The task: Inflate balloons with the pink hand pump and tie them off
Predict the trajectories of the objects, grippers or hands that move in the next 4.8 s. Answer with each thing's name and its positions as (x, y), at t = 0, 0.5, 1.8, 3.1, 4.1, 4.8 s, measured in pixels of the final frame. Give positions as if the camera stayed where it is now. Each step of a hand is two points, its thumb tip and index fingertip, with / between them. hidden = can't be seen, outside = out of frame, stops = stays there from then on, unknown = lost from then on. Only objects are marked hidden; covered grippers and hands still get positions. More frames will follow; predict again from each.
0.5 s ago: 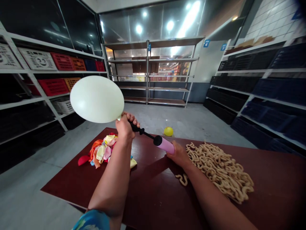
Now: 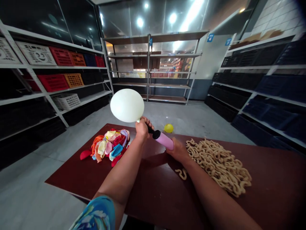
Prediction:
white balloon: (127, 105) (102, 99) (127, 108) (96, 98) (100, 100) (117, 104)
left hand: (147, 120)/(145, 122) (133, 113)/(130, 115) (147, 121)/(144, 123) (131, 112)/(129, 115) (131, 112)/(128, 116) (142, 117)/(140, 120)

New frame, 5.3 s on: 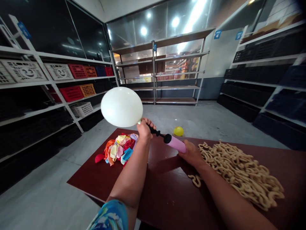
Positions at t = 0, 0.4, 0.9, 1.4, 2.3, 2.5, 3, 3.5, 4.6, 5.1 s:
white balloon: (122, 107) (129, 109) (120, 110) (119, 106) (124, 112) (107, 104) (125, 118) (131, 126) (181, 132) (189, 131)
pink hand pump: (173, 142) (171, 142) (173, 142) (172, 141) (169, 143) (173, 142) (170, 144) (172, 150) (175, 157) (175, 157)
left hand: (148, 120)/(145, 122) (153, 122)/(150, 125) (146, 119)/(144, 122) (148, 120)/(146, 122) (150, 123)/(148, 126) (142, 117)/(139, 120) (154, 127)/(151, 130) (154, 135)/(152, 137) unknown
right hand: (181, 151)/(182, 146) (180, 150)/(181, 145) (181, 150)/(182, 146) (181, 150)/(181, 145) (180, 152)/(180, 147) (182, 151)/(182, 145) (180, 152)/(180, 148) (169, 155)/(171, 138) (171, 153)/(167, 147) unknown

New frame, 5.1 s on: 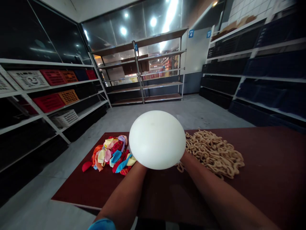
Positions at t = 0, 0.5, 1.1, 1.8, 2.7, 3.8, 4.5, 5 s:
white balloon: (170, 125) (177, 122) (176, 118) (154, 113) (150, 120) (154, 118) (157, 120) (152, 120)
piece of beige cord: hidden hidden hidden hidden (187, 138) (156, 145) (156, 136) (163, 133)

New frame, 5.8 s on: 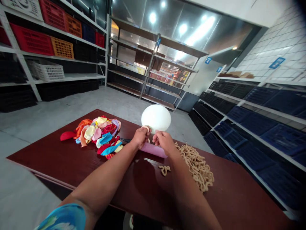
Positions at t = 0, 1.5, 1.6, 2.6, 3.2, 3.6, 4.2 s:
piece of beige cord: (150, 134) (152, 141) (149, 145) (153, 132) (151, 132) (153, 136) (160, 138)
right hand: (155, 130)/(153, 138) (150, 135)/(150, 135) (149, 134)/(149, 135) (155, 133)/(156, 135) (153, 133)/(153, 131) (156, 132)/(156, 134) (165, 131)/(164, 133)

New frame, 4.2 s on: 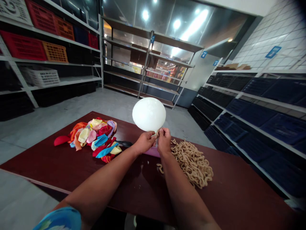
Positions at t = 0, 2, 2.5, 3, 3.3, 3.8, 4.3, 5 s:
white balloon: (149, 114) (138, 122) hidden hidden hidden hidden hidden hidden
pink hand pump: (151, 151) (151, 151) (151, 151) (151, 151) (151, 151) (154, 138) (150, 140) (150, 140)
blue balloon: (105, 152) (101, 152) (149, 129) (156, 134) (144, 128) (115, 120) (119, 121) (122, 122)
left hand: (159, 136)/(157, 140) (151, 137)/(148, 138) (148, 137)/(148, 137) (155, 138)/(156, 138) (144, 126)/(144, 127) (121, 119)/(120, 119) (124, 119)/(123, 119) (130, 120)/(128, 121)
right hand: (161, 128)/(161, 131) (107, 149)/(108, 148) (150, 126)/(150, 127) unknown

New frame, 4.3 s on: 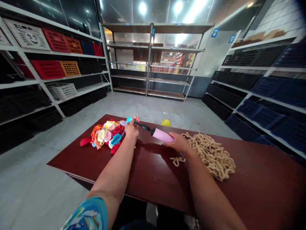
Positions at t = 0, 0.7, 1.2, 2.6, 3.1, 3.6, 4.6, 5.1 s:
pink hand pump: (160, 135) (159, 134) (160, 135) (166, 131) (164, 127) (165, 128) (164, 127) (167, 128)
blue balloon: (129, 120) (132, 121) (137, 123) (122, 104) (126, 102) (119, 94) (125, 97) (108, 92)
left hand: (133, 118)/(133, 118) (139, 118)/(137, 120) (135, 118)/(143, 121) (132, 100)/(133, 111) (138, 99)/(138, 111) (135, 94)/(135, 107) (141, 97)/(141, 110) (131, 92)/(132, 107)
right hand: (165, 143)/(166, 138) (163, 143)/(167, 138) (164, 144)/(166, 138) (167, 140)/(168, 135) (164, 136)/(166, 132) (163, 138)/(166, 134) (164, 138)/(166, 134) (166, 138)/(167, 135)

